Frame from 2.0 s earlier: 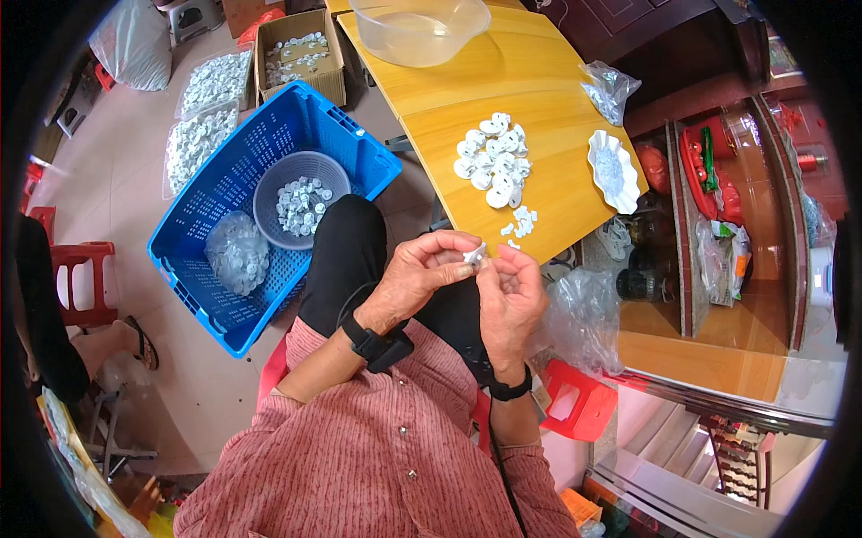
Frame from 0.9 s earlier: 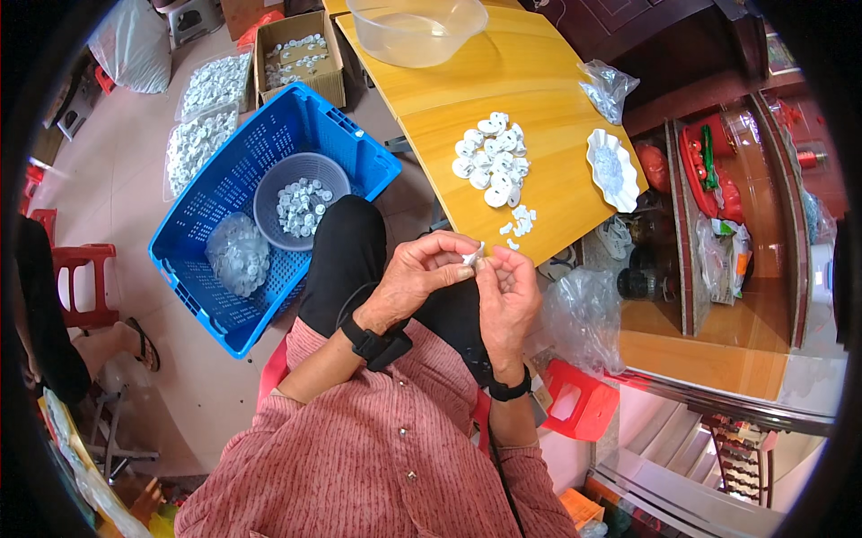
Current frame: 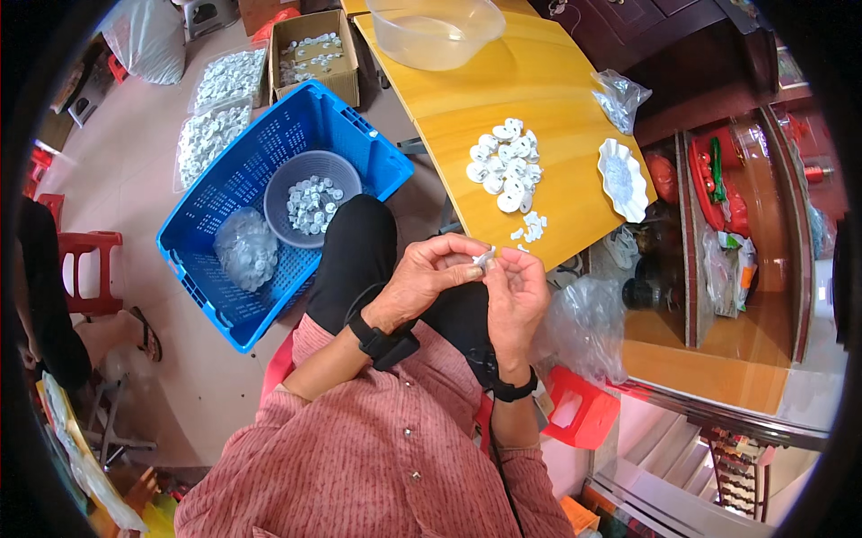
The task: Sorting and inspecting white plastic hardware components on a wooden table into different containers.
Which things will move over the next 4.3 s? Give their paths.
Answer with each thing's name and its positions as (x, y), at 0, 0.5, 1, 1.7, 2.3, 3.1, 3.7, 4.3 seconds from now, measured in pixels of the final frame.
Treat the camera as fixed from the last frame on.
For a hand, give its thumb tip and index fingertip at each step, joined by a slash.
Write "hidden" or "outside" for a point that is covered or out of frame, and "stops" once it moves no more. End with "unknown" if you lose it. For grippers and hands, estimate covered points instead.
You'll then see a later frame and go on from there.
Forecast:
round white plastic part: (482, 258) (367, 185) hidden hidden hidden hidden hidden hidden
round white plastic part: (508, 202) (508, 202) (508, 202) (508, 202) (508, 202) (508, 199) (475, 209) (482, 229)
left hand: (475, 270)/(482, 252) (356, 180)/(362, 175) (351, 176)/(356, 174) (501, 224)/(500, 204) (493, 252)/(499, 227) (501, 213)/(501, 203) (466, 205)/(470, 205) (468, 224)/(474, 221)
right hand: (491, 260)/(501, 253) (495, 275)/(502, 271) (487, 293)/(494, 287) (494, 280)/(498, 273) (500, 274)/(504, 269) (498, 273)/(503, 268) (477, 266)/(491, 255) (483, 269)/(489, 267)

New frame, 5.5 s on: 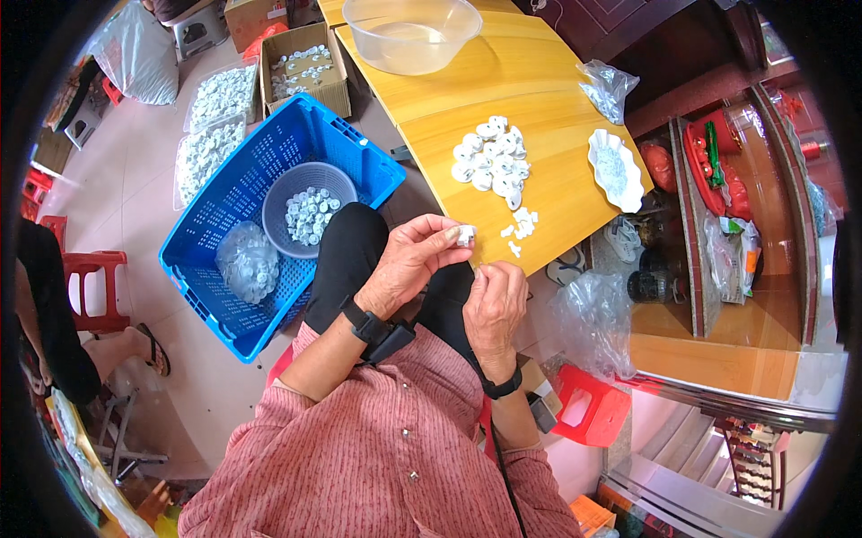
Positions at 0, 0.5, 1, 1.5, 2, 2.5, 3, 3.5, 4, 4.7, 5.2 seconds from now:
round white plastic part: (465, 235) (474, 248) (480, 255) (479, 251) (485, 262) (488, 265) (484, 261) (481, 250) stops
left hand: (450, 231)/(460, 226) (460, 245)/(468, 235) (465, 249)/(478, 236) (461, 246)/(475, 240) (472, 264)/(483, 254) (476, 268)/(485, 260) (470, 258)/(480, 251) (464, 249)/(480, 230) (465, 252)/(481, 234) (470, 258)/(483, 240) (469, 260)/(481, 244)
right hand: (480, 271)/(488, 267) (498, 266)/(504, 268) (486, 264)/(495, 268) (486, 268)/(493, 272) (491, 267)/(498, 271) (496, 267)/(504, 267) (493, 266)/(501, 265) (486, 268)/(493, 268) stops

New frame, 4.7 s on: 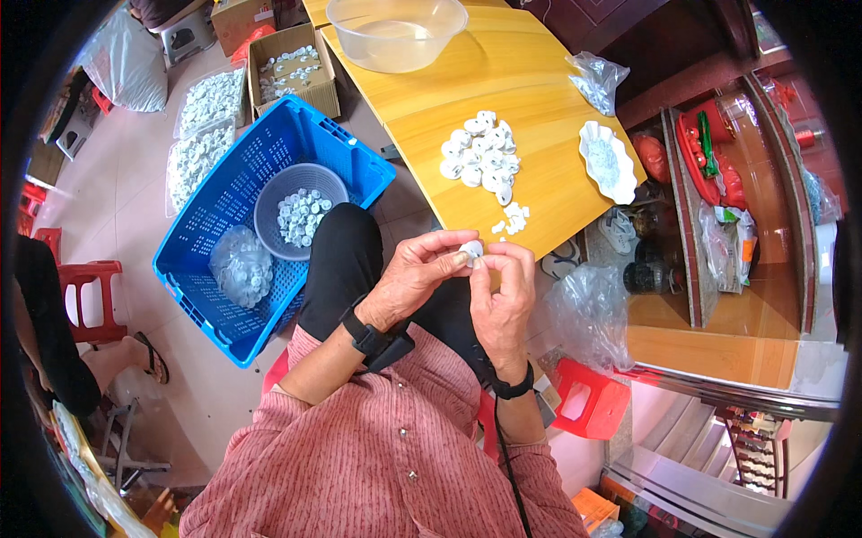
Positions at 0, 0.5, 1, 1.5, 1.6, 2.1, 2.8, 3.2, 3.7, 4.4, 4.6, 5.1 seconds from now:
round white plastic part: (471, 250) (469, 253) (468, 253) (466, 253) (465, 253) (465, 254) (472, 258) (471, 263) (468, 264) (466, 259) (465, 258) (400, 206)
left hand: (461, 255)/(474, 237) (461, 258)/(473, 241) (461, 257)/(472, 241) (457, 254)/(469, 241) (457, 254)/(468, 242) (450, 249)/(468, 240) (461, 260)/(475, 246) (469, 271)/(483, 256) (462, 260)/(478, 249) (458, 255)/(473, 243) (456, 253)/(471, 243) (394, 203)/(405, 193)

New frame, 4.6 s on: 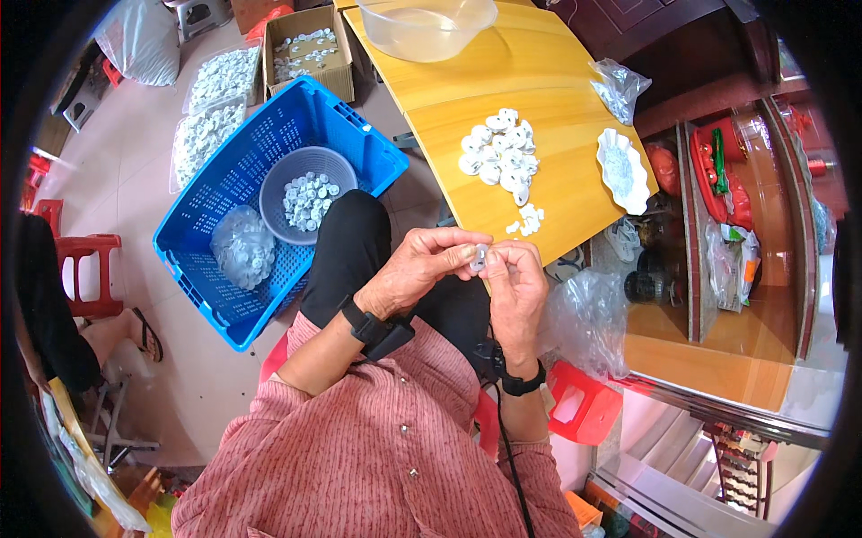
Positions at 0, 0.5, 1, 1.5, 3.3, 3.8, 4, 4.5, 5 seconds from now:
round white plastic part: (478, 257) (416, 198) hidden hidden hidden hidden hidden hidden hidden
bunch of round white plastic parts: (512, 171) (512, 171) (512, 171) (512, 171) (502, 179) (502, 184) (500, 187) (501, 188) (508, 199)
left hand: (470, 251)/(485, 242) (410, 194)/(421, 185) (317, 164)/(323, 167) (380, 190)/(383, 185) (372, 188)/(378, 182) (372, 187)/(379, 181) (373, 186)/(379, 181) (372, 187)/(379, 181) (379, 189)/(385, 185)
right hand: (491, 257)/(496, 260) (484, 252)/(489, 257) (495, 256)/(505, 255) (517, 192)/(532, 169) (487, 197)/(491, 171) (487, 198)/(494, 172) (486, 201)/(493, 174) (489, 203)/(494, 177) (541, 209)/(543, 199)

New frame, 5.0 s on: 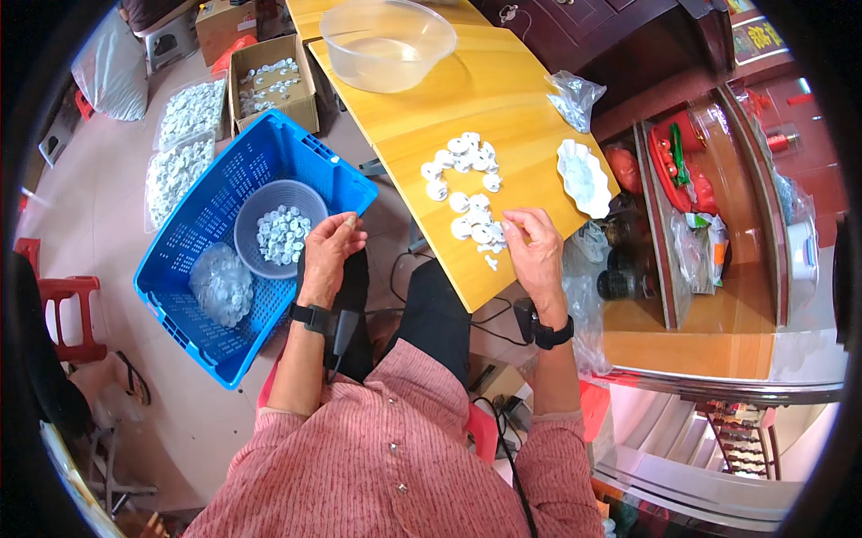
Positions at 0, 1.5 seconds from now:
round white plastic part: (461, 229) (447, 289)
left hand: (352, 219)/(357, 215) (445, 297)/(453, 279)
right hand: (507, 225)/(509, 215) (498, 282)/(499, 270)

